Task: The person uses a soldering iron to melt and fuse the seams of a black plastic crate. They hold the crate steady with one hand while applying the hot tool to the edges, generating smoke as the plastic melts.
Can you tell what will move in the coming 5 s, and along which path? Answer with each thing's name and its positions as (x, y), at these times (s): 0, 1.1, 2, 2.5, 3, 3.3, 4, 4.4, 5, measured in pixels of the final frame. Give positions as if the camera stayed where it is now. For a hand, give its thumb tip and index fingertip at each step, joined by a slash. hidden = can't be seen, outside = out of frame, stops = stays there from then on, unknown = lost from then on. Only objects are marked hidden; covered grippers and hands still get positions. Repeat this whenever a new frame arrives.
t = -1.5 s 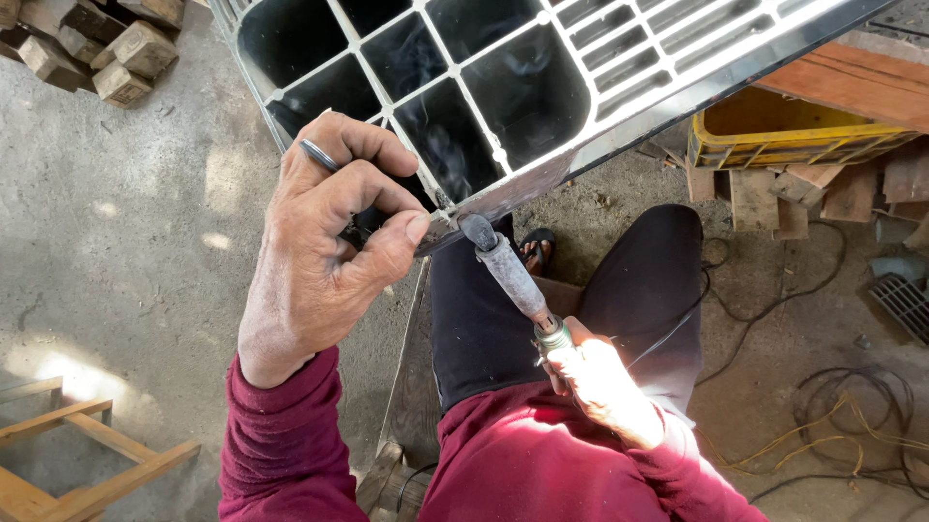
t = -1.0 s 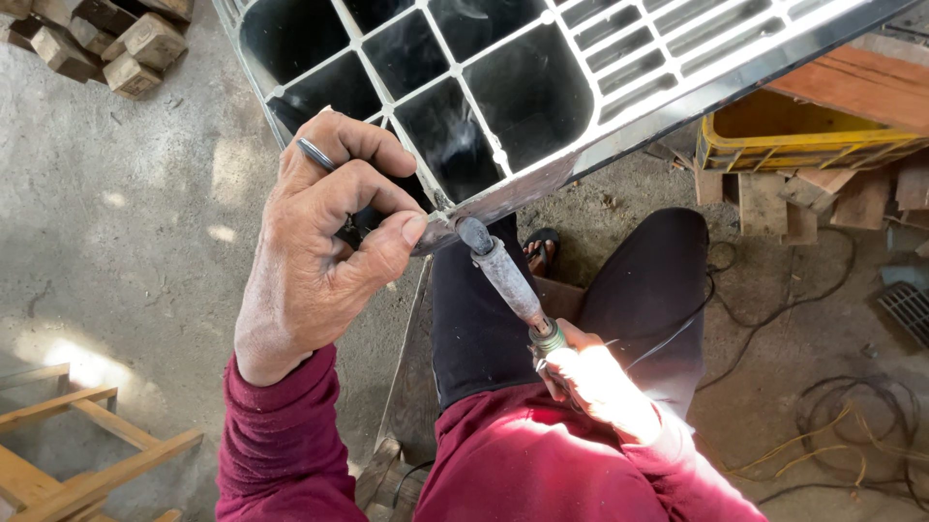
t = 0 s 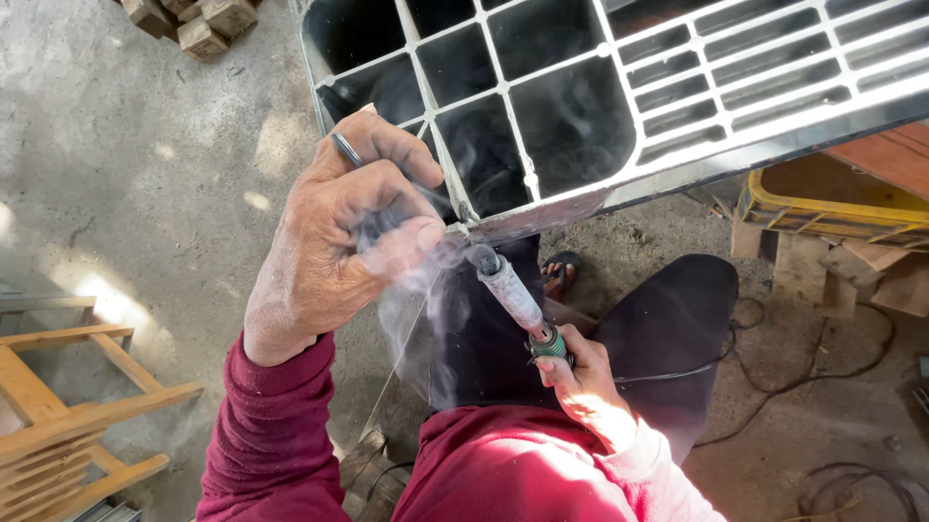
soldering iron with green handle: (528, 315) (523, 317) (527, 326) (527, 327) (526, 323) (526, 323) (553, 310) (577, 287) (587, 285)
left hand: (440, 233)/(421, 249) (429, 239)/(415, 245) (413, 236)/(403, 235) (414, 236)/(405, 233) (412, 233)/(399, 235) (413, 233)/(402, 238) (404, 240)/(385, 242) (406, 245)/(392, 245) (409, 242)/(396, 236)
right hand: (540, 357)/(540, 350) (536, 368)/(527, 358) (531, 386)/(530, 387) (533, 383)/(532, 380) (530, 377)/(534, 382) (532, 376)/(530, 378) (564, 353)/(564, 349) (591, 325)/(604, 309) (600, 314)/(624, 293)

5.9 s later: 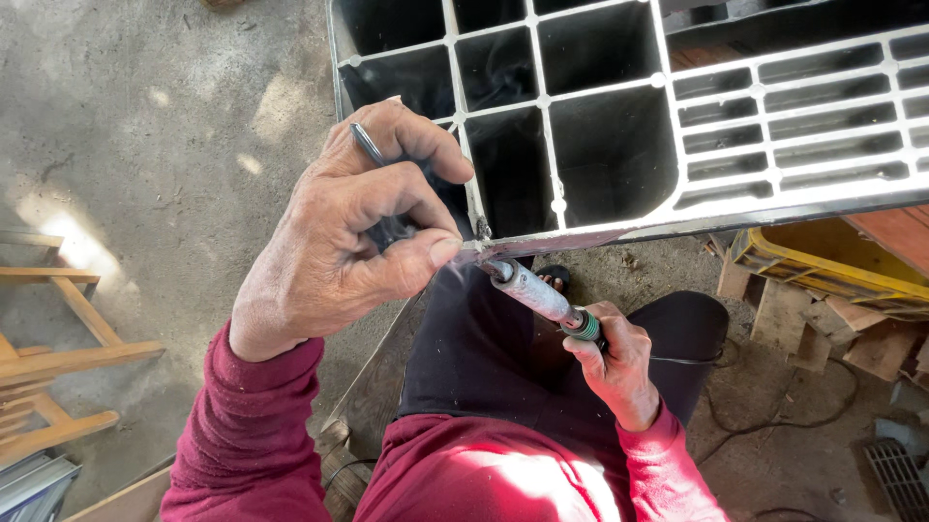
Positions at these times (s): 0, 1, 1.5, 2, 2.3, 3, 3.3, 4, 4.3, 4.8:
soldering iron with green handle: (559, 309) (526, 334) (532, 332) (529, 321) (529, 324) (534, 327) (539, 324) (573, 312) (592, 305) (599, 331)
left hand: (446, 255)/(434, 259) (458, 259)/(444, 256) (451, 255)/(434, 255) (451, 249)/(437, 253) (444, 255)/(431, 253) (441, 256)/(432, 257) (446, 253)/(430, 258) (387, 256)/(418, 251) (354, 228)/(398, 227) (470, 1)/(451, 28)
right hand: (565, 338)/(584, 322) (530, 374)/(526, 358) (532, 368)/(536, 370) (534, 358)/(539, 345) (535, 364)/(534, 352) (540, 371)/(539, 364) (546, 369)/(545, 364) (583, 354)/(588, 335) (609, 347)/(621, 332) (606, 377)/(621, 361)

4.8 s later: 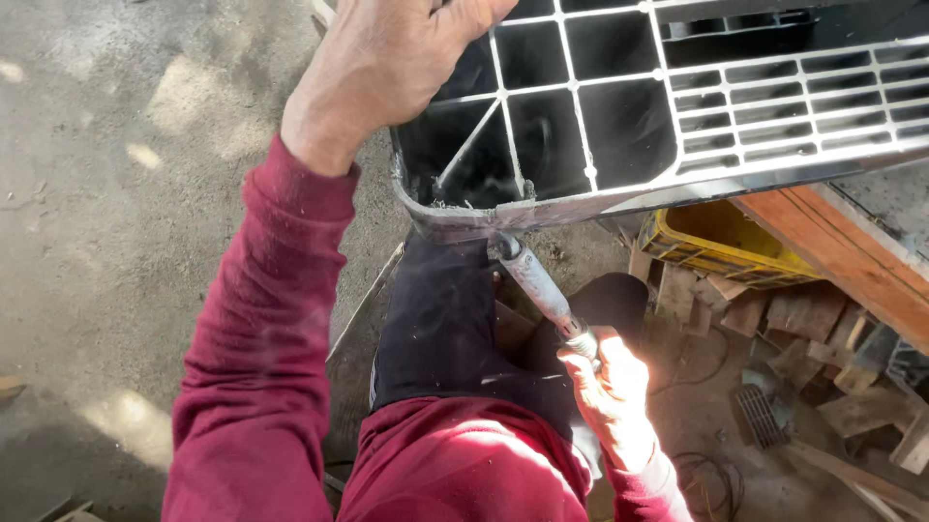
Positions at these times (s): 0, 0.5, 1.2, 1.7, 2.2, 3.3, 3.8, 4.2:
soldering iron with green handle: (557, 310) (576, 308) (566, 305) (563, 305) (562, 306) (551, 308) (548, 307) (543, 297)
left hand: outside/(468, 21) (493, 17)/(465, 8) (489, 18)/(461, 17) (494, 12)/(446, 37) (497, 14)/(450, 29) (495, 26)/(450, 30) (487, 22)/(426, 29) (370, 57)/(413, 44)
right hand: (566, 349)/(578, 334) (580, 352)/(585, 344) (577, 339)/(588, 328) (567, 340)/(578, 325) (562, 345)/(576, 330) (552, 345)/(563, 323) (548, 346)/(557, 324) (545, 331)/(544, 318)

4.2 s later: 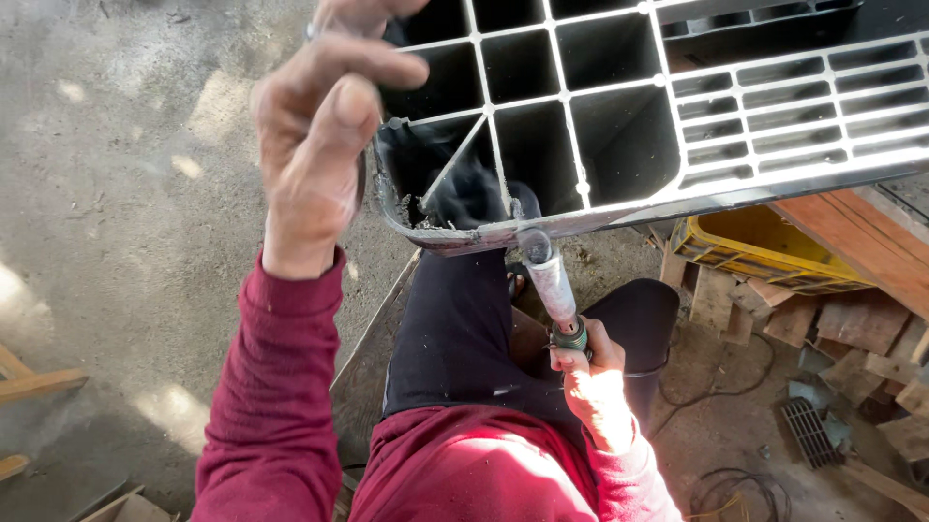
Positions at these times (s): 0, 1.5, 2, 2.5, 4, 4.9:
soldering iron with green handle: (560, 307) (550, 340) (535, 311) (541, 301) (573, 285) (564, 290)
left hand: (361, 104)/(409, 79) (314, 254)/(328, 125) (529, 368)/(543, 321) (552, 342)/(566, 307) (586, 322)/(597, 308) (574, 327)/(585, 314)
right hand: (562, 343)/(561, 329) (554, 392)/(550, 359) (557, 355)/(547, 339) (564, 342)/(552, 310) (598, 318)/(602, 290) (589, 323)/(587, 298)

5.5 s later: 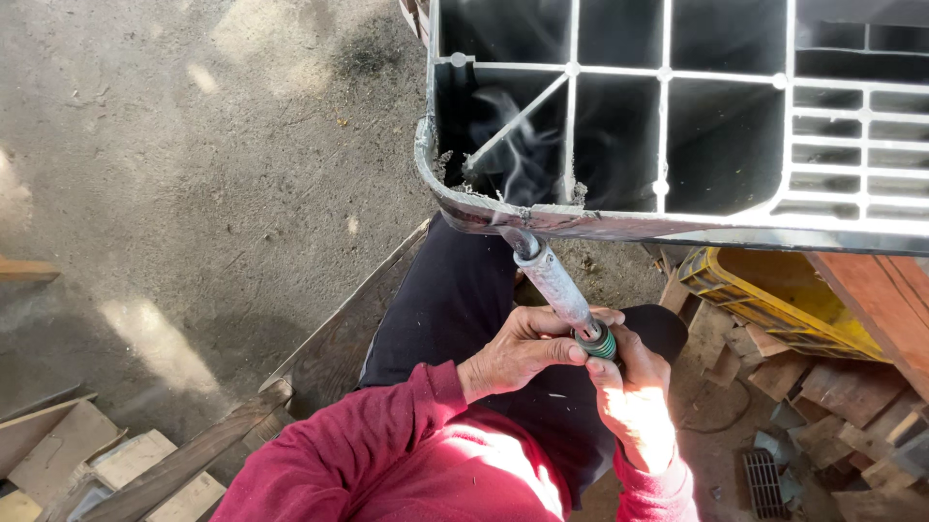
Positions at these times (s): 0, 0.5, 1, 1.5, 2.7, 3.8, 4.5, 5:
soldering iron with green handle: (575, 312) (547, 309) (553, 316) (565, 323) (600, 323) (586, 327) (592, 335) (556, 319)
left hand: (579, 355)/(594, 342) (553, 354)/(569, 342) (556, 361)/(569, 350) (562, 367)/(578, 355) (601, 370)/(614, 358) (586, 371)/(609, 357) (589, 380)/(608, 362) (559, 366)/(573, 351)
right hand: (592, 352)/(598, 326) (564, 349)/(576, 320) (569, 357)/(579, 327) (572, 369)/(586, 337) (614, 369)/(619, 342) (602, 372)/(621, 335) (600, 376)/(596, 363) (575, 366)/(575, 348)

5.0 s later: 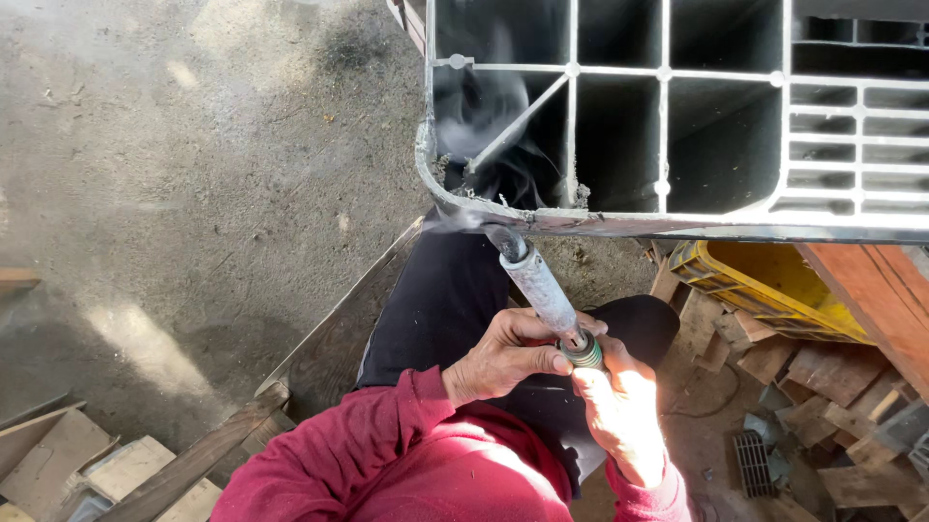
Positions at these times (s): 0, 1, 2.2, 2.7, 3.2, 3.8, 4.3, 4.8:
soldering iron with green handle: (560, 318) (564, 320) (553, 328) (552, 326) (550, 338) (538, 330) (533, 321) (547, 312)
left hand: (564, 366)/(578, 350) (565, 364)/(578, 352) (563, 367)/(583, 327) (553, 368)/(575, 334) (550, 385)/(571, 354) (539, 372)/(555, 340) (538, 355)/(554, 319) (549, 341)/(565, 318)
right hand: (579, 364)/(579, 345) (574, 364)/(586, 332) (563, 369)/(544, 347) (555, 374)/(540, 346) (562, 385)/(529, 356) (550, 376)/(518, 352) (546, 357)/(533, 346) (557, 345)/(550, 332)

